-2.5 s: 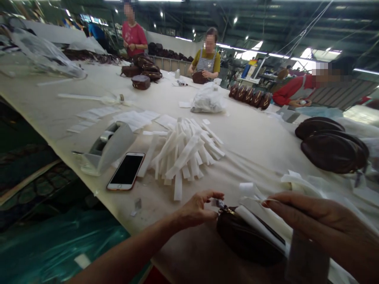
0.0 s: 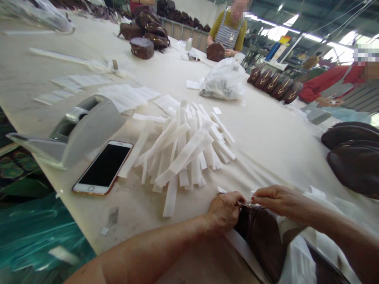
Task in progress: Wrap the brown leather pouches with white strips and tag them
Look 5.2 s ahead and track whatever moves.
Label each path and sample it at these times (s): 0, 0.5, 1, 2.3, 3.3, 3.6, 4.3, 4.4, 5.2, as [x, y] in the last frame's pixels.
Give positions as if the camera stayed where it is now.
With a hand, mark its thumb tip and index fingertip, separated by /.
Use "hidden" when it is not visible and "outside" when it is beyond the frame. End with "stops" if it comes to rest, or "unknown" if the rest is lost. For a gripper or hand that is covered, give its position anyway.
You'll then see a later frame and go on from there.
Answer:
brown leather pouch: [262, 237] [262, 239] [263, 240] [258, 242] [259, 242] [259, 244] [258, 244] [257, 244] [256, 246]
brown paper hang tag: [288, 230] [284, 229] hidden [275, 234] [272, 234] [272, 235] [271, 236] [271, 236] [267, 229]
left hand: [236, 207]/[245, 205] [237, 209]/[243, 209] [243, 206]/[242, 207] [227, 182]/[228, 183] [236, 198]/[239, 202] [235, 199]/[234, 207] [235, 195]/[240, 200] [237, 198]/[239, 203] [237, 186]/[232, 187]
right hand: [250, 199]/[265, 213] [245, 196]/[254, 209] [245, 198]/[255, 211] [241, 199]/[238, 206] [240, 198]/[241, 206] [242, 198]/[242, 206] [242, 198]/[243, 206] [243, 197]/[242, 205] [247, 213]/[245, 204]

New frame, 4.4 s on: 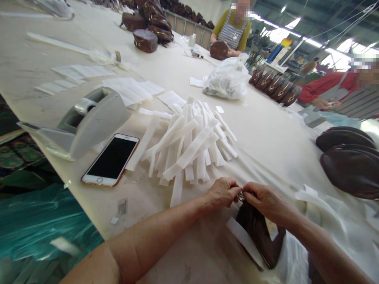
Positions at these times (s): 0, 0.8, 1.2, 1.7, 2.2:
brown paper hang tag: [271, 227] [268, 221] [255, 196] [250, 190] [248, 192]
left hand: [240, 193]/[241, 197] [242, 182]/[236, 182] [238, 185]/[241, 180] [251, 190]/[247, 181] [243, 188]/[240, 187]
right hand: [245, 192]/[244, 200] [250, 207]/[246, 199] [260, 196]/[253, 191] [251, 187]/[244, 187] [235, 192]/[237, 187]

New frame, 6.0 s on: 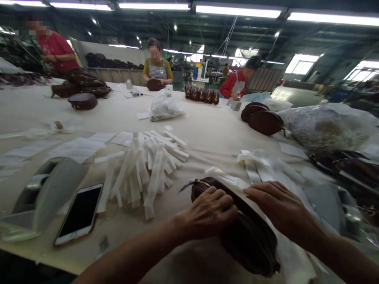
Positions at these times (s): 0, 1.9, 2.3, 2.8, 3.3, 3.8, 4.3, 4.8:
brown leather pouch: [237, 227] [220, 213] [226, 213] [230, 217] [230, 215] [232, 216] stops
narrow white strip: hidden [148, 159] [225, 164] [239, 199] [235, 194] [234, 196] [244, 208] [244, 207]
left hand: [234, 219]/[231, 216] [158, 170]/[153, 168] [192, 176]/[196, 171] [221, 199]/[231, 194] [230, 213]/[228, 195] [229, 207]/[225, 194] [233, 212]/[229, 198] [233, 213]/[229, 198]
right hand: [256, 200]/[244, 196] [240, 212]/[236, 201] [238, 211]/[251, 181] [245, 209]/[249, 196] [243, 209]/[242, 195] [245, 208]/[240, 196] [241, 237]/[235, 234] [243, 233]/[233, 230]

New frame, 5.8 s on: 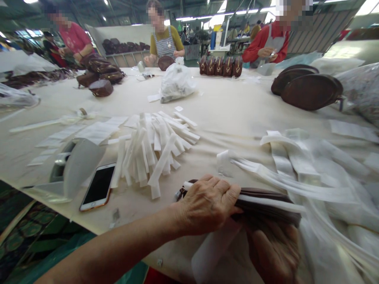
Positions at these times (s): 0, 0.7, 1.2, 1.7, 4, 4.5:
brown leather pouch: [244, 207] [243, 204] [250, 201] [248, 208] [243, 211] [234, 205]
narrow white strip: [258, 201] [255, 194] [260, 186] [253, 195] [252, 200] [249, 201]
wide white wrapping strip: hidden hidden hidden hidden [361, 223] [298, 188]
left hand: [246, 208]/[238, 190] [243, 203]/[233, 189] [245, 194]/[239, 180] [234, 201]/[236, 186] [232, 203]/[237, 190] [232, 205]/[234, 190]
right hand: [250, 225]/[239, 224] [250, 224]/[244, 217] [293, 266]/[283, 250] [345, 212]/[330, 198] outside [291, 168]/[300, 168]

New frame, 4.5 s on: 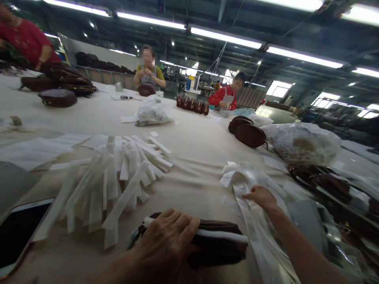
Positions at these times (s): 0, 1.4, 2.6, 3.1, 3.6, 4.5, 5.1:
brown leather pouch: [201, 241] [190, 250] [206, 257] [195, 230] [199, 241] stops
narrow white strip: [213, 234] [205, 226] [220, 230] hidden hidden hidden hidden
wide white wrapping strip: [249, 215] hidden [187, 250] [180, 217] [188, 210] [205, 199] [208, 199]
left hand: [200, 241]/[201, 224] [198, 241]/[197, 217] [190, 231]/[201, 219] [193, 201]/[190, 201] [202, 195]/[196, 203] [196, 210]/[194, 207] [199, 210]/[191, 206]
right hand: [245, 195]/[250, 195] [227, 212]/[210, 200] unknown

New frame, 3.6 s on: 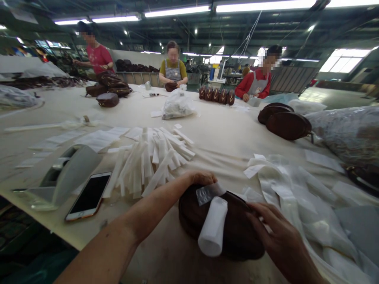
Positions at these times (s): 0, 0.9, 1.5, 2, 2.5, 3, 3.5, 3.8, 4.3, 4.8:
wide white wrapping strip: [210, 192] [229, 186] [231, 184] [227, 202] [222, 211] [225, 216] [221, 223] [220, 225] stops
left hand: [224, 183]/[218, 191] [218, 196]/[216, 193] [221, 197]/[213, 192] [215, 193]/[213, 190] [210, 215]/[213, 212] [224, 253]/[222, 234] [224, 255]/[215, 219] [221, 249]/[221, 221] [216, 257]/[220, 228] [209, 249]/[216, 234]
right hand: [248, 222]/[242, 210] [229, 185]/[224, 185] [232, 187]/[227, 190] [232, 205]/[221, 199] [229, 211]/[220, 205] [231, 217]/[219, 210] [231, 232]/[215, 219] [233, 242]/[215, 223] [223, 257]/[217, 225] [223, 252]/[217, 227]

